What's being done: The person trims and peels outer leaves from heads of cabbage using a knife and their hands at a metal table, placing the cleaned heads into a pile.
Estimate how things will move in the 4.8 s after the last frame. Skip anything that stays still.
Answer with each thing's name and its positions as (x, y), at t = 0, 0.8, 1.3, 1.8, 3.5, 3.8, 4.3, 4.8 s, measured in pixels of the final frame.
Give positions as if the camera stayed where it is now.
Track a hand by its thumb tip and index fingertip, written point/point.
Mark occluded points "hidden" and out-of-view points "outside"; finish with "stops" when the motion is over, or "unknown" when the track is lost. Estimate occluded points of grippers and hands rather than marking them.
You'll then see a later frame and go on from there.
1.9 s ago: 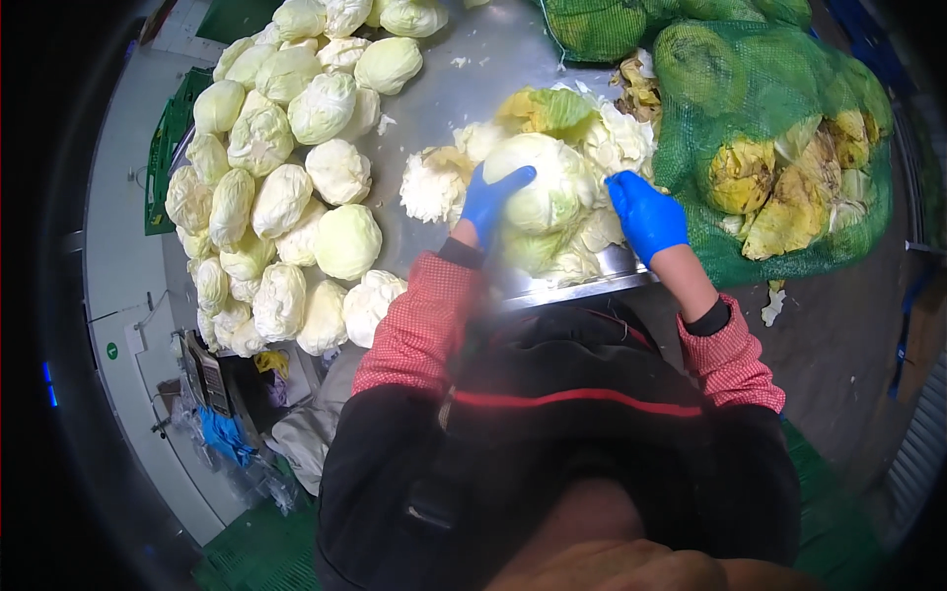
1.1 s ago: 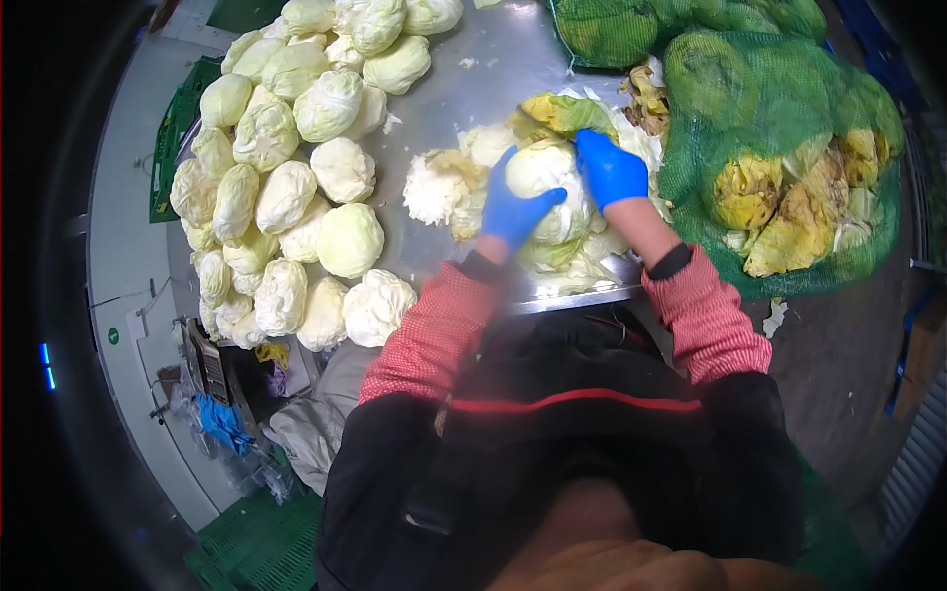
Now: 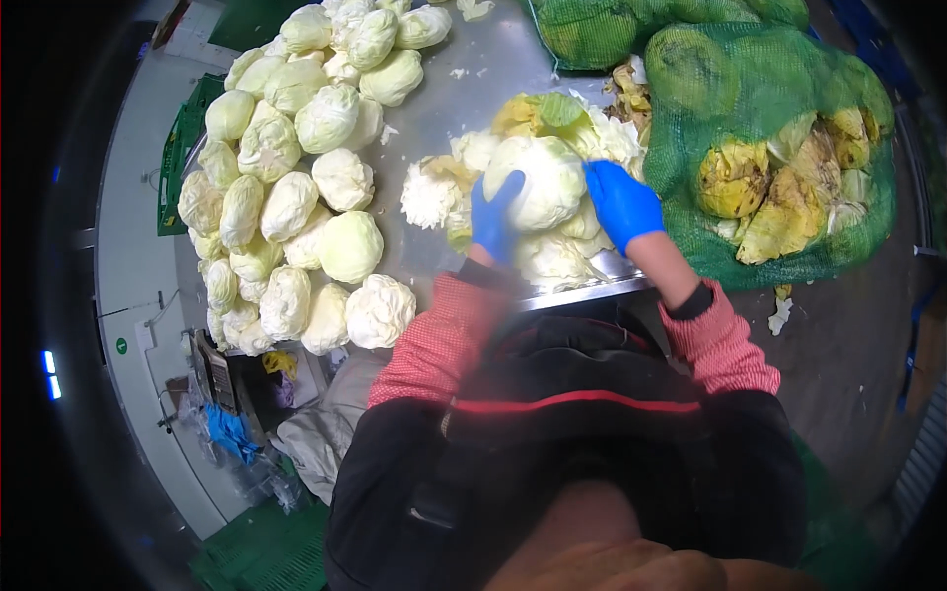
pale white-green cabbage: (534, 182) (554, 177) (561, 180) (538, 179) (539, 187) (539, 189) (534, 184) (549, 178)
knife: (579, 160) (599, 194) (610, 121) (623, 132) (572, 176) (558, 145) (572, 129) (593, 115)
left hand: (524, 176)/(520, 159) (550, 175)/(515, 159) (557, 188)/(518, 163) (502, 181)/(509, 155) (524, 165)/(528, 163) (533, 181)/(518, 157) (497, 189)/(508, 162) (495, 149)/(512, 138)
right hand: (594, 181)/(596, 173) (609, 210)/(619, 207) (605, 147)/(614, 136) (611, 162)/(630, 139) (598, 200)/(604, 205) (570, 176)/(588, 171) (592, 156)/(595, 146) (594, 149)/(583, 152)

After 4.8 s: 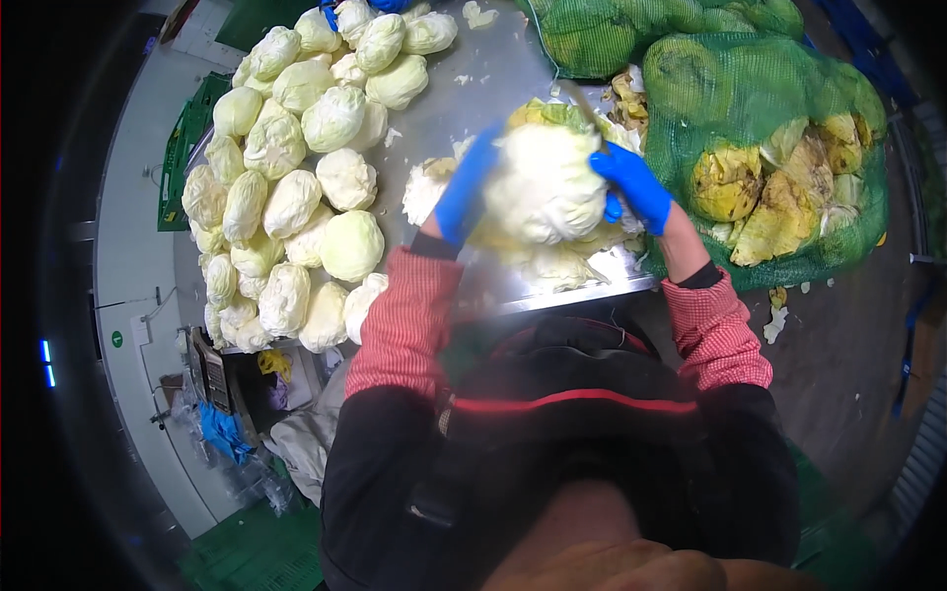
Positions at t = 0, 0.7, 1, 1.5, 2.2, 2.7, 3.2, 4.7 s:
pale white-green cabbage: (546, 182) (540, 169) (544, 169) (551, 171) (530, 156) (538, 159) (537, 164) (564, 196)
knife: (589, 121) (583, 161) (584, 180) (592, 129) (589, 130) (586, 130) (683, 115) (596, 143)
left hand: (495, 152)/(512, 143) (535, 164)/(520, 152) (549, 163)/(510, 160) (559, 178)/(508, 160) (487, 155)/(528, 141) (498, 156)/(533, 143) (519, 158)/(527, 141) (560, 201)/(543, 153)
right hand: (589, 154)/(579, 157) (601, 191)/(604, 183) (611, 213)/(614, 212) (590, 161)/(609, 144) (560, 178)/(579, 142) (582, 186)/(583, 166) (644, 158)/(646, 151) (602, 169)/(599, 157)

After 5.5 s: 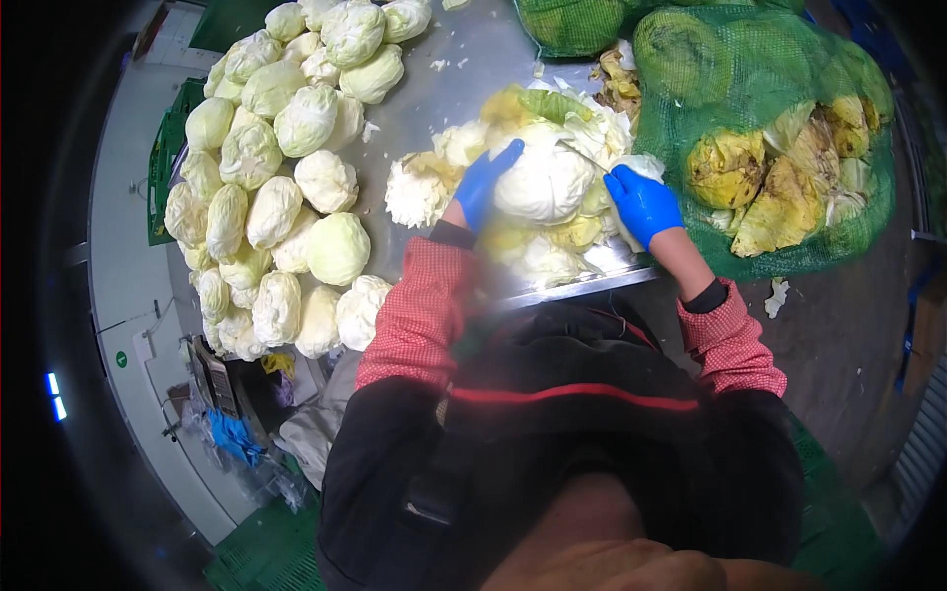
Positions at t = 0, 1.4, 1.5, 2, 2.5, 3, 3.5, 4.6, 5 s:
pale white-green cabbage: (542, 176) (532, 203) (524, 191) (510, 171) (499, 155) (482, 164) (486, 165) (188, 273) (204, 287)
knife: (586, 158) (575, 126) (584, 128) (550, 109) (538, 98) (515, 107) (523, 81) (430, 146) (446, 138)
left hand: (520, 150)/(532, 149) (505, 196)/(513, 153) (469, 178)/(492, 153) (457, 151)/(515, 141) (414, 155)/(456, 135) (467, 207)/(420, 158) (422, 195)/(437, 156) (175, 293)/(184, 280) (191, 263)/(184, 269)
right hand: (612, 184)/(615, 182) (582, 184)/(580, 166) (587, 183)/(585, 167) (534, 158)/(546, 134) (529, 153)/(532, 141) (519, 166)/(515, 141) (527, 149)/(519, 121) (431, 171)/(434, 168) (451, 174)/(450, 167)

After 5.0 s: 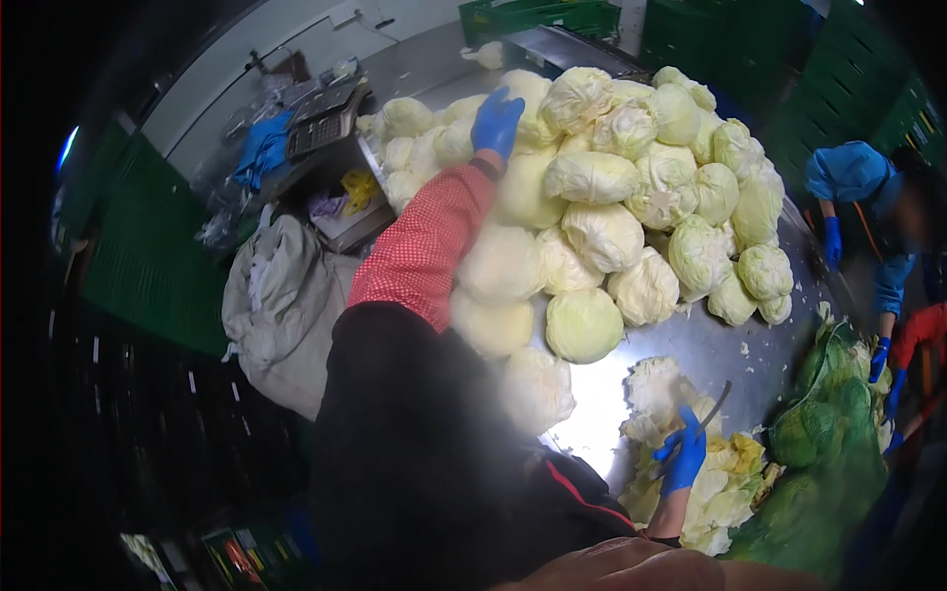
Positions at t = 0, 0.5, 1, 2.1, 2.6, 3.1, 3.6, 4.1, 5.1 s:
knife: (713, 409) (709, 410) (737, 458) (717, 574) outside (719, 505) (720, 504) (721, 493) (722, 472)
cabbage with yellow-brown outer leaves: (737, 575) (737, 575) (737, 575) (711, 554) (733, 567) (712, 498) (715, 482) (714, 494) (687, 478)
left hand: (517, 104)/(503, 90) (393, 163)/(367, 159) (751, 363)/(763, 359) (734, 534)/(721, 532) (761, 547)/(762, 539) (726, 501)/(743, 468) (742, 472)/(745, 448) (737, 486)/(746, 464) (696, 477)/(707, 435)
right hand: (689, 425)/(686, 413) (682, 424)/(677, 410) (713, 487)/(720, 471) (705, 581)/(701, 574) outside/(721, 587) (689, 527)/(698, 514) (697, 523)/(701, 519) (690, 517)/(689, 513) (712, 486)/(721, 475)

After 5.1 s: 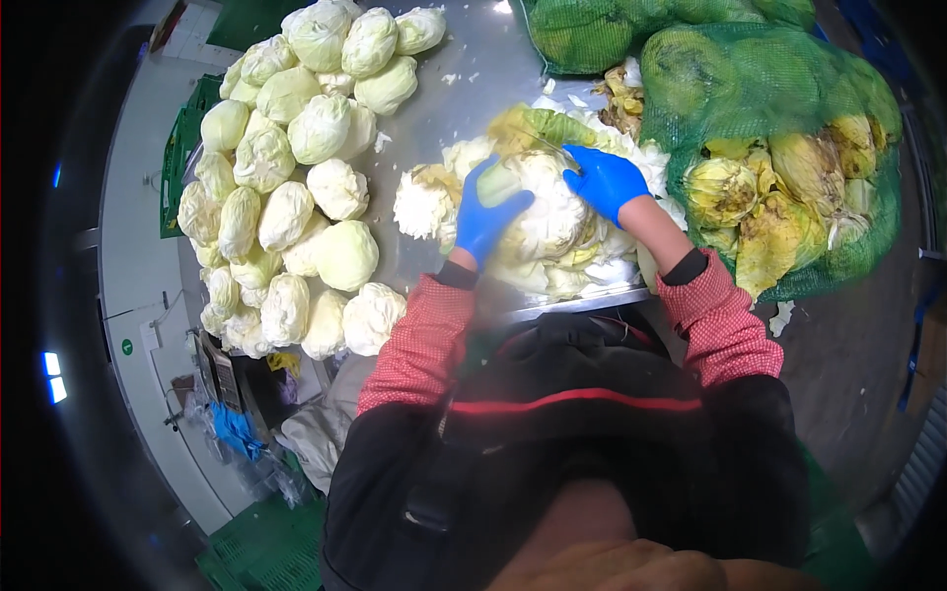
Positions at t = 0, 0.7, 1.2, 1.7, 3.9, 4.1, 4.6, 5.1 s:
knife: (562, 152) (589, 117) (586, 129) (582, 94) (624, 180) (629, 228) (644, 192) (657, 158)
cabbage with yellow-brown outer leaves: (533, 204) (548, 175) (563, 189) (554, 202) (585, 190) (590, 194) (593, 199) (573, 202)
left hand: (528, 197)/(494, 162) (526, 188)/(510, 171) (556, 179)/(541, 146) (556, 209)/(564, 160) (584, 218)/(556, 147) (598, 222)/(560, 154) (601, 231)/(555, 163) (560, 233)/(523, 178)
right hand: (569, 173)/(573, 153) (585, 148)/(609, 130) (605, 164)/(615, 155) (588, 127)/(602, 106) (638, 225)/(644, 204) (639, 265)/(645, 250) (665, 229)/(662, 233) (638, 190)/(646, 184)

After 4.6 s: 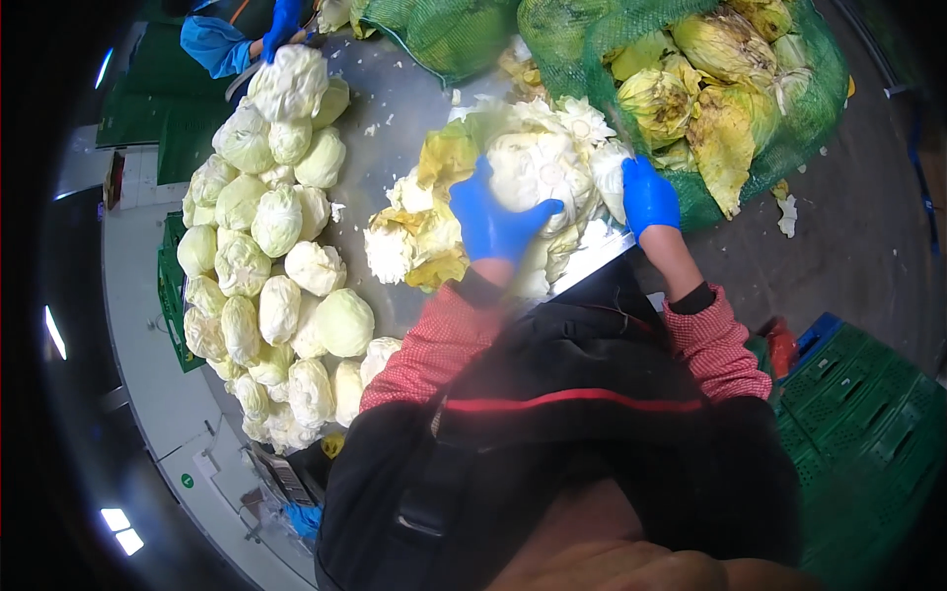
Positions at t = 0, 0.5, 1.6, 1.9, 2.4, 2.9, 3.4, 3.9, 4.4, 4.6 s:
knife: (582, 149) (581, 113) (557, 137) (537, 141) (509, 148) (520, 126) (532, 102) (586, 141) (581, 103) (579, 86)
cabbage with yellow-brown outer leaves: (533, 177) (519, 189) (510, 209) (510, 215) (495, 205) (459, 205) (519, 174) (549, 151) (546, 154) (533, 156)
left hand: (553, 203)/(484, 160) (519, 223)/(465, 188) (558, 243)/(471, 195) (556, 251)/(472, 204) (541, 217)/(462, 166) (393, 222)/(424, 198) (510, 203)/(468, 175) (541, 144)/(518, 132) (544, 155)/(504, 134) (508, 157)/(500, 136)
right hand: (618, 175)/(618, 180) (577, 151)/(584, 142) (577, 166)/(585, 163) (496, 180)/(512, 143) (530, 158)/(530, 146) (501, 207)/(496, 142) (554, 134)/(556, 127) (618, 171)/(619, 160) (577, 127)/(588, 105) (582, 103)/(589, 93)

